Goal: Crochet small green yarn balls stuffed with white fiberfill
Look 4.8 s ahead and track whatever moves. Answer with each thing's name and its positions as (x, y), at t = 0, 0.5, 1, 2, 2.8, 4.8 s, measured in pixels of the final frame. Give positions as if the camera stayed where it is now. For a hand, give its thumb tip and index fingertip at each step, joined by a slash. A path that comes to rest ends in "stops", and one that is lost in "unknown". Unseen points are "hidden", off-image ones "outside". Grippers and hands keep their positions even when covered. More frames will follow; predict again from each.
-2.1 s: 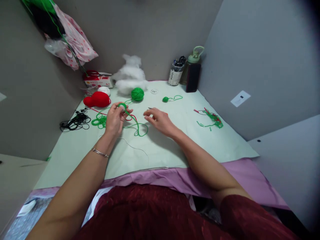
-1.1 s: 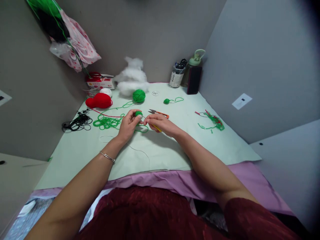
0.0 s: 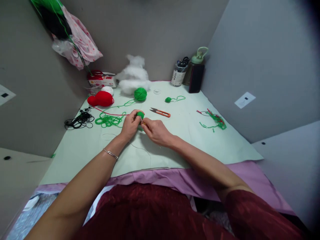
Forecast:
yellow-handled crochet hook: (158, 135) (157, 140) (154, 115) (156, 117) (156, 122) (160, 128)
left hand: (142, 117)/(144, 116) (138, 111)/(139, 111) (143, 112)/(145, 110) (149, 116)/(149, 115) (142, 113)/(139, 109) (142, 118)/(142, 112)
right hand: (143, 126)/(145, 128) (143, 135)/(140, 141) (144, 116)/(145, 114) (146, 118)/(151, 123) (145, 115)/(148, 122) (145, 117)/(144, 122)

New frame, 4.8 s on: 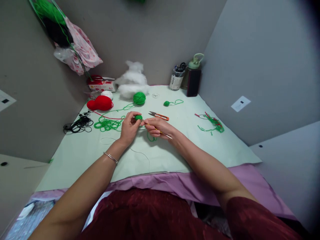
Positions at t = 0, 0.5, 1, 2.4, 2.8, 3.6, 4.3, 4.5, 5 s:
small green crocheted ball in progress: (138, 119) (132, 113) (143, 119) (145, 117) (143, 117) (145, 118) (141, 119) stops
yellow-handled crochet hook: (159, 132) (156, 136) (154, 120) hidden hidden (156, 119) (157, 131) (161, 131) (161, 133)
left hand: (141, 121)/(141, 115) (134, 113)/(132, 109) (146, 122)/(140, 117) (149, 119)/(150, 118) (146, 118)/(146, 115) (148, 118)/(149, 115) (145, 119)/(141, 118) (145, 120)/(142, 118) (144, 120)/(143, 121)
right hand: (144, 121)/(143, 125) (143, 128)/(139, 132) (144, 121)/(142, 116) (144, 116)/(146, 117) (143, 116)/(145, 117) (146, 117)/(148, 119) (145, 122)/(142, 127) (145, 121)/(143, 126) (143, 125)/(145, 128)

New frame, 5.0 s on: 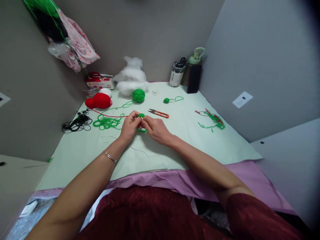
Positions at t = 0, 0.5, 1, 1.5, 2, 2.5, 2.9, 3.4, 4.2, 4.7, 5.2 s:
small green crocheted ball in progress: (142, 117) (141, 115) (133, 109) (138, 114) (142, 115) (145, 117) (139, 119) (146, 117) (141, 116) (143, 117) (140, 118)
yellow-handled crochet hook: (161, 130) (161, 132) (168, 131) (173, 131) stops
left hand: (143, 118)/(142, 118) (144, 118)/(143, 112) (135, 111)/(134, 105) (140, 113)/(137, 111) (143, 115)/(144, 111) (147, 117)/(146, 114) (145, 120)/(141, 117) (147, 117)/(148, 115) (145, 118)/(141, 113) (146, 117)/(143, 113) (143, 120)/(139, 116)
right hand: (143, 122)/(144, 126) (141, 122)/(140, 129) (153, 122)/(151, 121) (146, 112)/(149, 119) (143, 116)/(146, 122) (143, 117)/(152, 124) (145, 124)/(143, 128) (146, 118)/(149, 122) (141, 118)/(146, 124) (143, 119)/(148, 125) (142, 124)/(143, 127)

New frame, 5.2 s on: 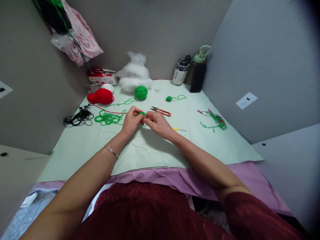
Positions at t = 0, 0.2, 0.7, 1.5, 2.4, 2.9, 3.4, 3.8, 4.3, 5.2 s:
left hand: (145, 117)/(141, 113) (145, 115)/(146, 112) (146, 119)/(144, 115) (145, 115)/(142, 107) (148, 115)/(146, 110) (148, 116)/(147, 112) (148, 120)/(150, 116) (143, 118)/(145, 113) (138, 97)/(138, 96) (140, 65)/(138, 61)
right hand: (144, 121)/(145, 124) (145, 117)/(147, 120) (144, 120)/(146, 122) (146, 121)/(146, 122) (148, 115)/(150, 113) (148, 116)/(149, 117) (149, 121)/(150, 121) (150, 115)/(150, 117) (154, 93)/(155, 97) (138, 58)/(139, 60)

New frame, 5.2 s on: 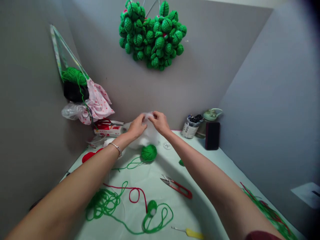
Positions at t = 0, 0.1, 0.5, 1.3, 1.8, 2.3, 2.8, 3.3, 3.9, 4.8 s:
small green crocheted ball in progress: (152, 207) (152, 207) (152, 207) (152, 207) (152, 207) (152, 207) (152, 207) (152, 198) (156, 212) (156, 203)
tuft of white fiberfill: (149, 117) (153, 115) (148, 122) (185, 91) (180, 123) (175, 160) (169, 203) (166, 209) (161, 211) (161, 208)
left hand: (149, 122)/(148, 117) (150, 127)/(149, 123) (144, 118)/(142, 117) (116, 117)/(112, 119) (124, 143)/(116, 152) (148, 188)/(163, 199) (154, 205)/(154, 189) (161, 214)/(159, 195) (167, 220)/(160, 202) (167, 220)/(162, 194)
right hand: (149, 117)/(150, 119) (151, 111)/(153, 117) (151, 117)/(154, 116) (186, 90)/(180, 89) (154, 141)/(152, 143) (152, 198)/(147, 204) (174, 202)/(170, 198) (174, 209)/(166, 206) (168, 211)/(156, 203) (164, 209)/(160, 209)

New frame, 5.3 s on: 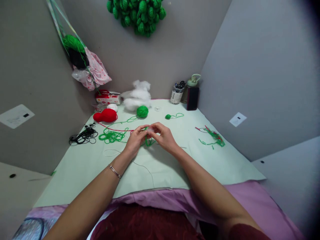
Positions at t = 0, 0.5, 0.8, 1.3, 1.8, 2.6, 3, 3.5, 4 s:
left hand: (150, 130)/(149, 126) (152, 130)/(152, 127) (150, 129)/(150, 125) (152, 132)/(151, 128) (151, 129)/(152, 127) (148, 132)/(148, 129) (150, 132)/(149, 128) (152, 136)/(152, 133) (151, 133)/(152, 130)

